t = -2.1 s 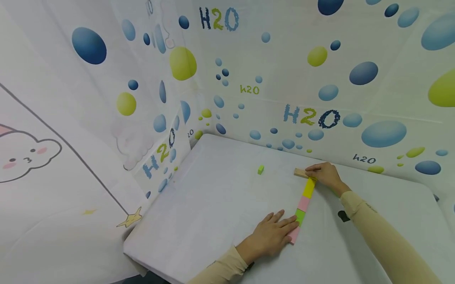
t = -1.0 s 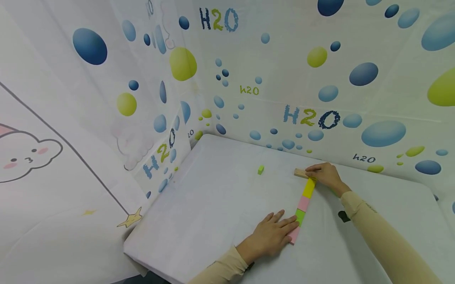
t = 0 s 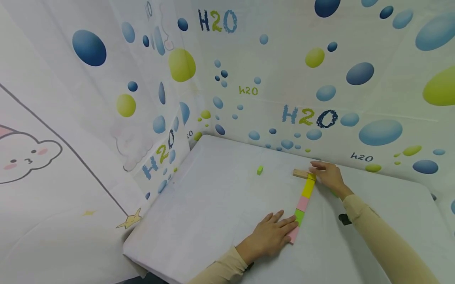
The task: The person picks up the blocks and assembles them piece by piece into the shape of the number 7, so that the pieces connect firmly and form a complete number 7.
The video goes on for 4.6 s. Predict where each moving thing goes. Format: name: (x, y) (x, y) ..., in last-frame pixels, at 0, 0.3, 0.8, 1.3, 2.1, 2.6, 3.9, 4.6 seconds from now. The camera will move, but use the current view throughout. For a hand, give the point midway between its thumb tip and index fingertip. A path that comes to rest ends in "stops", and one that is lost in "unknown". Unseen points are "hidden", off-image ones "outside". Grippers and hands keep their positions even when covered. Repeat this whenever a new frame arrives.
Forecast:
green rectangular block: hidden (333, 191) (333, 191) (333, 191) (333, 187) (333, 186) (333, 184) (332, 180)
right hand: (306, 166) (310, 166) (315, 171) (320, 176) (326, 184) (330, 188) (331, 186) (330, 181)

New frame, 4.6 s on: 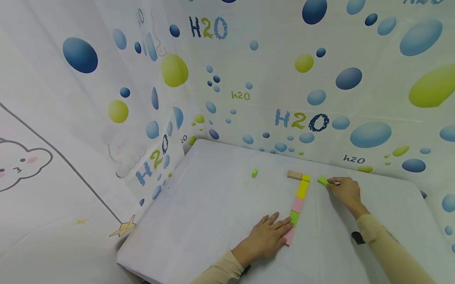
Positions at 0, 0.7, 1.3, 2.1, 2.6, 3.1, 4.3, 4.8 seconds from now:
green rectangular block: (324, 181) (322, 178) (319, 175) (316, 174) (313, 172) (309, 170) (304, 167) (301, 166)
right hand: (323, 183) (320, 180) (318, 177) (314, 174) (311, 173) (308, 172) (304, 169) (302, 168)

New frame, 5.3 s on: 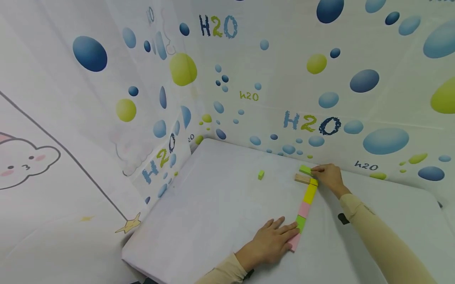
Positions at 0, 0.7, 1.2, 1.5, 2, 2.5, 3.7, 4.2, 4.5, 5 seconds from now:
green rectangular block: (306, 170) (301, 169) (299, 169) (296, 169) (293, 169) (292, 170) (288, 169) (287, 171) stops
right hand: (307, 171) (302, 170) (299, 171) (297, 171) (293, 171) (292, 171) (289, 170) stops

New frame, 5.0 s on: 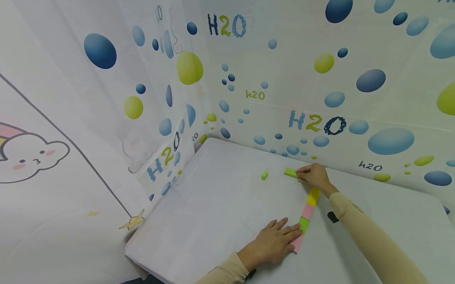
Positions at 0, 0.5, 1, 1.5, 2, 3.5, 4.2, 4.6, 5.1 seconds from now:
right hand: (292, 174) (292, 174) (292, 174) (293, 175) (292, 175) (301, 169) (305, 185) (305, 200) (303, 214)

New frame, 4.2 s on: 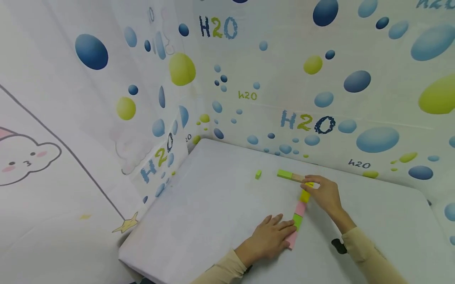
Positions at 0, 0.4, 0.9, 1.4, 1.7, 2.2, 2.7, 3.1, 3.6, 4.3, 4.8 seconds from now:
left hand: (288, 235) (287, 235) (288, 235) (289, 234) (288, 234) (288, 230) (269, 201) (256, 183) (256, 175) (255, 174) (258, 171)
right hand: (297, 183) (297, 197) (295, 212) (295, 218) stops

